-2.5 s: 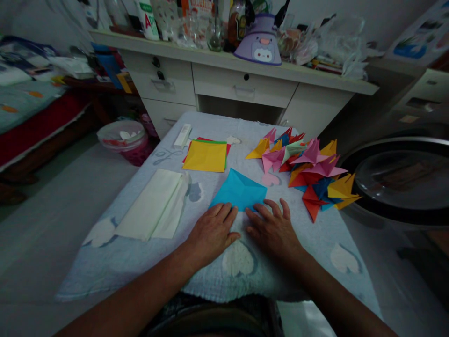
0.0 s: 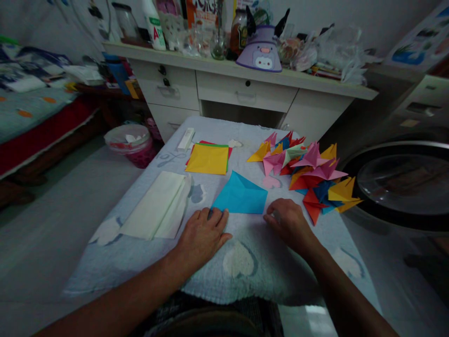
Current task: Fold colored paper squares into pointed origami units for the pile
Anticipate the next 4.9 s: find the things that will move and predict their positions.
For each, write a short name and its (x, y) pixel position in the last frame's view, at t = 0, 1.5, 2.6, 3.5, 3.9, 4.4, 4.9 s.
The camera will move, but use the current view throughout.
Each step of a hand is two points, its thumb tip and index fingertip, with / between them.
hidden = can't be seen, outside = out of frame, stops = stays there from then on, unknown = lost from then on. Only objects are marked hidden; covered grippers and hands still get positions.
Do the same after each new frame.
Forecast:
left hand: (228, 234)/(227, 214) (228, 220)/(229, 221) (217, 213)/(221, 215) (224, 216)/(225, 213) (223, 211)/(222, 213) stops
right hand: (266, 216)/(267, 215) (267, 210)/(257, 202) (259, 221)/(247, 217) (256, 210)/(257, 214) (254, 207)/(259, 214) (256, 206)/(259, 212) (255, 205)/(259, 211)

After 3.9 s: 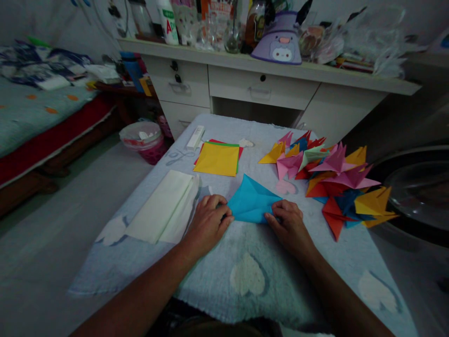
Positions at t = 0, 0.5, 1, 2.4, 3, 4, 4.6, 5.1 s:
left hand: (231, 217)/(231, 219) (230, 215)/(229, 217) (229, 214)/(228, 216) (230, 214)/(227, 216) (230, 214)/(227, 215) (220, 233)/(232, 228) (223, 240)/(233, 227) (223, 241)/(229, 227)
right hand: (266, 214)/(271, 223) (267, 213)/(271, 220) (267, 212)/(271, 218) (267, 210)/(266, 204) (248, 235)/(239, 218) (238, 244)/(234, 217) stops

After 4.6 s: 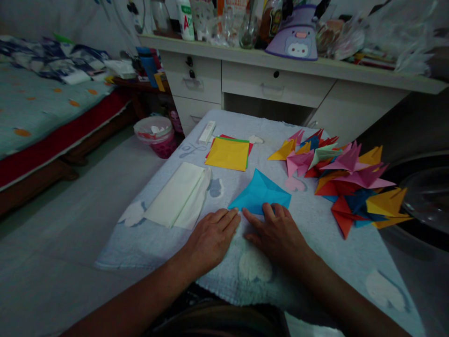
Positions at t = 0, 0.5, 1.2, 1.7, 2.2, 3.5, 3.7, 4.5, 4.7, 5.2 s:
left hand: (232, 230)/(242, 219) (232, 231)/(238, 219) (230, 210)/(230, 207) (231, 210)/(229, 210) (229, 208)/(228, 211) (227, 211)/(232, 207) (228, 220)/(232, 213) (237, 224)/(252, 207) (240, 225)/(253, 208) (253, 235)/(257, 214)
right hand: (247, 235)/(243, 209) (246, 235)/(243, 210) (249, 231)/(244, 210) (246, 226)/(242, 212) (241, 232)/(237, 210) (238, 234)/(236, 210) (237, 234)/(236, 209) (240, 238)/(242, 212) (245, 242)/(246, 213) (264, 244)/(266, 219)

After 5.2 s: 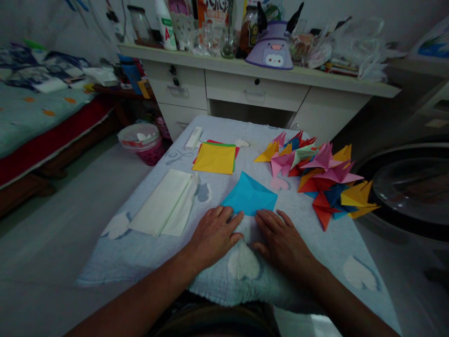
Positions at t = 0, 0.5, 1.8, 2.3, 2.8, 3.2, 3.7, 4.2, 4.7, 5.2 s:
left hand: (242, 236)/(244, 215) (241, 234)/(245, 215) (249, 235)/(251, 212) (250, 241)/(252, 216) (249, 241)/(252, 216) (249, 242)/(251, 216) (233, 236)/(235, 216) (233, 236)/(233, 217) (239, 224)/(248, 207) (241, 222)/(251, 224)
right hand: (253, 243)/(253, 219) (254, 235)/(253, 212) (256, 236)/(252, 215) (262, 239)/(257, 219) (275, 237)/(271, 223) (255, 231)/(251, 216) (250, 239)/(248, 218) (272, 233)/(270, 224) (264, 217)/(266, 210) (266, 220)/(266, 200)

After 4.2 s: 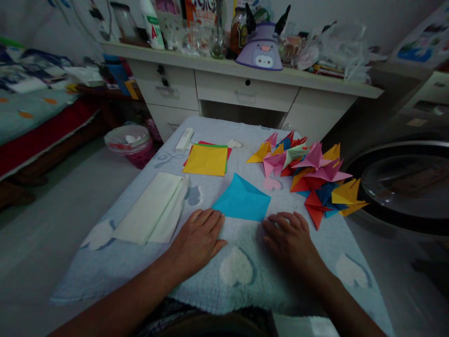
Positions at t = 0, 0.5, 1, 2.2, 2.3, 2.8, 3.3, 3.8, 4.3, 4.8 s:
blue origami paper: (242, 199) (242, 199) (243, 200) (240, 202) (240, 201) (240, 201) (235, 192) (238, 200) (237, 196) (233, 200)
left hand: (225, 239)/(225, 219) (232, 227)/(240, 209) (233, 225)/(243, 226) (221, 227)/(223, 228) (221, 226)/(222, 228) (222, 226)/(224, 227) (217, 224)/(231, 217) (223, 222)/(234, 213) (225, 216)/(227, 218) (232, 223)/(233, 224)
right hand: (266, 235)/(263, 226) (257, 218)/(259, 211) (259, 221)/(258, 201) (266, 212)/(255, 213) (264, 213)/(256, 212) (262, 207)/(261, 207) (261, 211)/(254, 200) (263, 212)/(254, 211) (261, 220)/(253, 203) (257, 218)/(251, 218)

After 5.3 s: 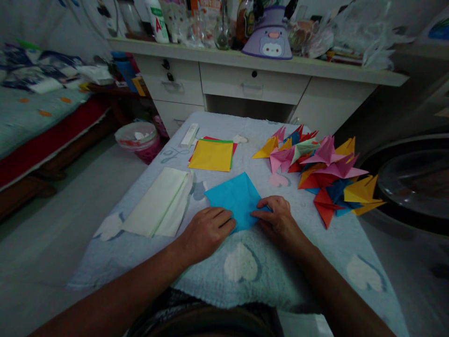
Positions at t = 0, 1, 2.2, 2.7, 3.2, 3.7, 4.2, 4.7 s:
left hand: (231, 225)/(233, 226) (229, 209)/(224, 213) (230, 214)/(227, 216) (230, 211)/(227, 217) (231, 212)/(223, 223) (227, 208)/(221, 213) (226, 206)/(220, 210) (226, 206)/(219, 209)
right hand: (260, 217)/(250, 216) (265, 212)/(264, 215) (265, 215)/(263, 216) (265, 215)/(262, 216) (261, 218)/(259, 220) (260, 213)/(261, 217) stops

